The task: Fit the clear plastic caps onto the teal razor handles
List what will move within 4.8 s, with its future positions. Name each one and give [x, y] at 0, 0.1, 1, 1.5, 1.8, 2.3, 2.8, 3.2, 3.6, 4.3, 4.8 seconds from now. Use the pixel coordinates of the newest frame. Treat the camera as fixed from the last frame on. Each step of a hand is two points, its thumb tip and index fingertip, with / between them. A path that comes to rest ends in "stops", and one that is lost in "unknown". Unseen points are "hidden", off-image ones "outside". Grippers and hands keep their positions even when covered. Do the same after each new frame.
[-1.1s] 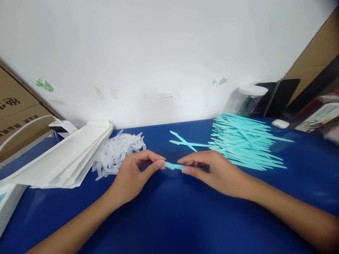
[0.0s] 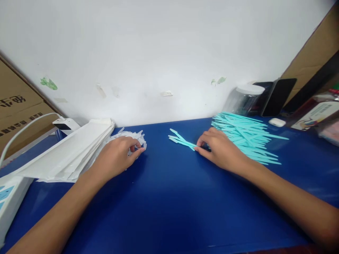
teal razor handle: [184, 143] [183, 141] [175, 142] [175, 142] [175, 142] [175, 142] [175, 142] [175, 142] [175, 142] [175, 142] hidden
clear plastic cap: [173, 139] [172, 135] [164, 135] [164, 135] [164, 135] [164, 135] [164, 135] [164, 135] [164, 135] [164, 135] hidden
teal razor handle: hidden hidden hidden hidden [246, 132] [197, 140] [191, 149] [189, 149] [187, 151] [183, 155] [180, 148]
clear plastic cap: hidden hidden [151, 146] [151, 146] [152, 146] [155, 150] [162, 157] [163, 157] [161, 157] [162, 160] [163, 151]
clear plastic cap: hidden hidden hidden hidden hidden hidden [155, 152] [154, 152] [152, 152] [152, 147] [145, 143]
left hand: [144, 149]/[139, 151] [143, 149]/[138, 151] [142, 156]/[134, 162] [143, 157]/[145, 158] [146, 152]/[150, 150] [159, 156]/[159, 152] [163, 159]/[162, 153] [162, 156]/[162, 151] [161, 155]/[161, 150] [159, 149]/[159, 149] [152, 142]/[156, 150]
right hand: [197, 147]/[199, 150] [196, 147]/[198, 150] [236, 118]/[238, 118] [235, 133]/[246, 132] [234, 130]/[241, 131] [197, 142]/[201, 142] [191, 150]/[196, 151] [192, 153]/[194, 150] [193, 153]/[192, 151] [187, 155]/[185, 157] [196, 140]/[190, 139]

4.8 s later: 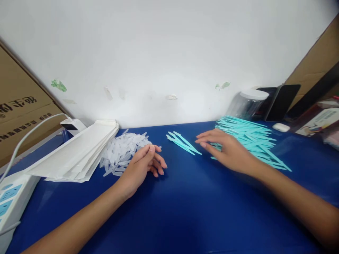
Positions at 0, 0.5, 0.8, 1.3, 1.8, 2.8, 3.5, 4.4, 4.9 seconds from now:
clear plastic cap: [169, 153] [169, 145] [169, 145] [169, 145] [169, 145] [169, 145] [169, 145] hidden hidden
teal razor handle: hidden hidden hidden hidden [237, 138] [197, 151] [187, 153] hidden hidden
clear plastic cap: [151, 145] [159, 151] [163, 155] [166, 156] [169, 154] [168, 154] [165, 152] hidden hidden
left hand: [158, 144]/[161, 152] [164, 149]/[167, 153] [164, 150]/[163, 154] [167, 151]/[164, 157] [169, 155]/[165, 157] [166, 152]/[167, 156] [166, 151]/[164, 152] [159, 154]/[164, 153] [158, 156]/[165, 151]
right hand: [202, 143]/[195, 142] [246, 128]/[245, 128] [253, 132]/[259, 134] [261, 145]/[262, 140] [245, 138]/[252, 136] [213, 153]/[217, 153] [198, 155]/[203, 157] [230, 123]/[230, 125] [253, 138]/[262, 139]

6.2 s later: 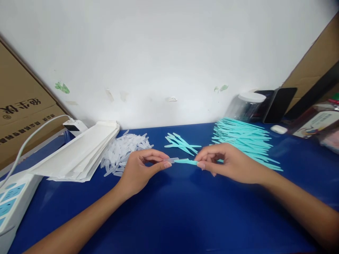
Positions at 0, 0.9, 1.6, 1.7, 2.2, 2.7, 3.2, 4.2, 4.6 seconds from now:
teal razor handle: [193, 162] [189, 148] hidden hidden hidden hidden hidden hidden hidden
clear plastic cap: [173, 160] [169, 144] hidden hidden hidden hidden hidden hidden hidden
teal razor handle: hidden hidden hidden hidden hidden [249, 136] [207, 145] [196, 162] [192, 155]
clear plastic cap: hidden hidden [154, 149] [155, 149] [153, 144] [159, 150] [167, 156] [175, 164] [177, 153]
left hand: [172, 163]/[169, 160] [160, 150]/[159, 142] [153, 151]/[155, 150] [153, 151]/[154, 150] [150, 144]/[155, 146] [158, 145]/[156, 150] [166, 154]/[163, 153] [175, 166]/[170, 167] [157, 147]/[156, 143]
right hand: [197, 165]/[196, 167] [196, 152]/[197, 156] [214, 134]/[212, 136] [220, 129]/[219, 131] [247, 127]/[246, 126] [246, 139]/[247, 137] [209, 142]/[211, 143] [194, 164]/[195, 167] [194, 154]/[193, 156]

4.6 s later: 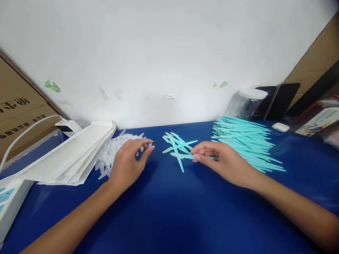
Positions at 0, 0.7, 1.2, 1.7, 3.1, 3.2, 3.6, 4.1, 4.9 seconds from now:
teal razor handle: hidden hidden [248, 132] [240, 122] [199, 161] [196, 164] [191, 166] hidden hidden
clear plastic cap: hidden [149, 154] [149, 157] [163, 161] [174, 167] [174, 169] [172, 163] hidden hidden
left hand: [153, 148]/[152, 144] [149, 154]/[150, 148] [148, 156]/[145, 161] [165, 165]/[162, 167] [172, 172]/[172, 170] [173, 173]/[174, 172] [165, 161]/[165, 155] [157, 158]/[158, 155] [148, 152]/[147, 157]
right hand: [192, 156]/[191, 157] [246, 121]/[244, 120] [247, 132]/[245, 132] [235, 122]/[240, 125] [204, 161]/[205, 162] [201, 163]/[201, 164] [194, 167]/[195, 168] [210, 138]/[208, 140] [238, 141]/[244, 145]

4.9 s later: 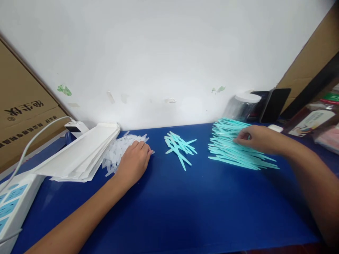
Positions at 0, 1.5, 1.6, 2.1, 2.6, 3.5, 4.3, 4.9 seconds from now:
teal razor handle: [237, 142] [199, 147] [194, 150] [190, 157] [193, 140] hidden hidden hidden
clear plastic cap: hidden [169, 156] [168, 157] [171, 161] [182, 134] hidden hidden hidden
teal razor handle: hidden hidden hidden hidden hidden hidden [235, 131] [198, 142]
clear plastic cap: hidden hidden hidden hidden hidden [153, 152] [159, 150] [163, 149]
left hand: [151, 151]/[150, 156] [167, 157]/[165, 154] [168, 156]/[165, 154] [170, 160]/[168, 158] [149, 149]/[150, 142] [150, 151]/[157, 149] [158, 152]/[160, 150] [161, 151]/[159, 150]
right hand: [234, 141]/[240, 145] [203, 146]/[206, 149] [201, 148]/[205, 152] [194, 154]/[195, 158] [200, 145]/[189, 142] [214, 135]/[211, 134] [237, 130]/[240, 131] [212, 144]/[214, 145]

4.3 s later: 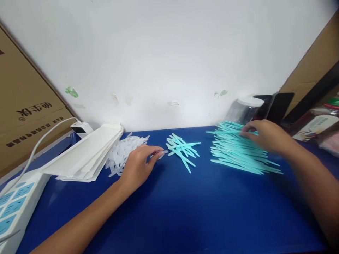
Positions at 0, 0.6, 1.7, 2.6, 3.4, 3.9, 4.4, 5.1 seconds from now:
teal razor handle: [238, 133] [202, 144] [193, 154] hidden hidden hidden hidden hidden
clear plastic cap: [163, 152] [167, 151] [173, 156] hidden hidden hidden hidden hidden
teal razor handle: hidden hidden hidden [213, 148] [217, 131] [205, 141] [199, 152] [196, 164]
clear plastic cap: hidden hidden hidden hidden hidden [165, 151] [169, 154] [175, 162]
left hand: [162, 153]/[164, 151] [165, 152]/[163, 151] [170, 159]/[168, 160] [147, 151]/[148, 152] [154, 155]/[151, 156] [166, 154]/[163, 151] [167, 152]/[166, 155] [174, 161]/[175, 164]
right hand: [241, 133]/[243, 134] [216, 146]/[218, 147] [209, 158]/[210, 157] [202, 148]/[201, 146] [215, 132]/[215, 133] [209, 141]/[205, 142] [204, 152]/[200, 153] [197, 166]/[195, 167]

